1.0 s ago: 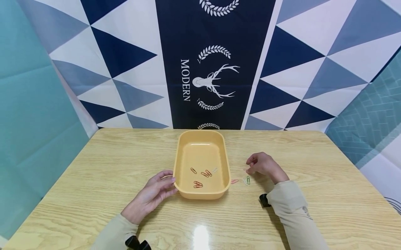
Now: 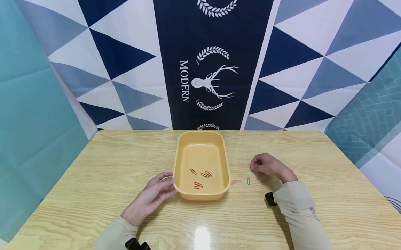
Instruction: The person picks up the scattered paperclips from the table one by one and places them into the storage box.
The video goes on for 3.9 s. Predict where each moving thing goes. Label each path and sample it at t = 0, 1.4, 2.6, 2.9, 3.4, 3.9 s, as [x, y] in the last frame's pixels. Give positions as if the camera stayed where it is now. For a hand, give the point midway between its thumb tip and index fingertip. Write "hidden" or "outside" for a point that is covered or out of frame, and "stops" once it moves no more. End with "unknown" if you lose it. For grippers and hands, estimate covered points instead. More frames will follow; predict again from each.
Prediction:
pink paperclip: [254, 171] [251, 154] [212, 150] [209, 154] [209, 154] [208, 162]
right hand: [259, 169] [256, 154] [219, 149] [214, 150] stops

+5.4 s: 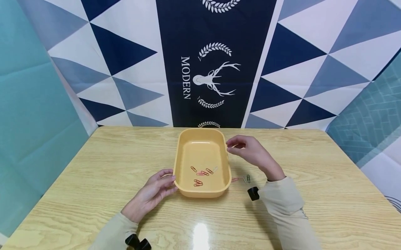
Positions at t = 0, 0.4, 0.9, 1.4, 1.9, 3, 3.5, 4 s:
green paperclip: [248, 178] [248, 178] [248, 178] [248, 178] [249, 180] [256, 177] [257, 178] [256, 173]
right hand: [234, 147] [247, 151] [256, 160] [259, 166] [258, 175] [264, 179] [265, 179] [263, 173]

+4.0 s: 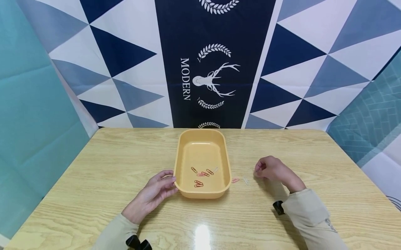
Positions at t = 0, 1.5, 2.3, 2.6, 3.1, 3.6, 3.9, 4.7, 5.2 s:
green paperclip: [256, 174] [205, 155] [203, 157] [200, 179] stops
right hand: [263, 174] [212, 154] [211, 156] [210, 155] [210, 153] [224, 149] [234, 150] [255, 171] [255, 179]

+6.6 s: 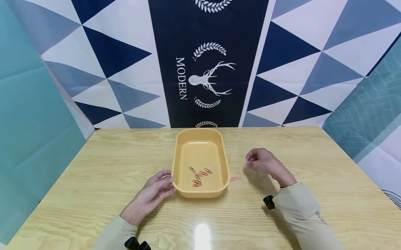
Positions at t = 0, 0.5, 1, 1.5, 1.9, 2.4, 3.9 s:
white paperclip: [247, 162] [232, 155] [207, 151] [204, 153] [204, 154] [205, 157] [204, 173]
right hand: [254, 164] [238, 156] [214, 150] [211, 153] [211, 153] [212, 154] [227, 152]

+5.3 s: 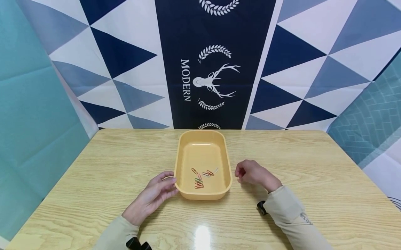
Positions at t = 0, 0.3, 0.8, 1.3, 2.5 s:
pink paperclip: [238, 179] [240, 180] [242, 172] [237, 163] [202, 156]
right hand: [245, 180] [247, 180] [249, 171] [242, 159] [209, 153]

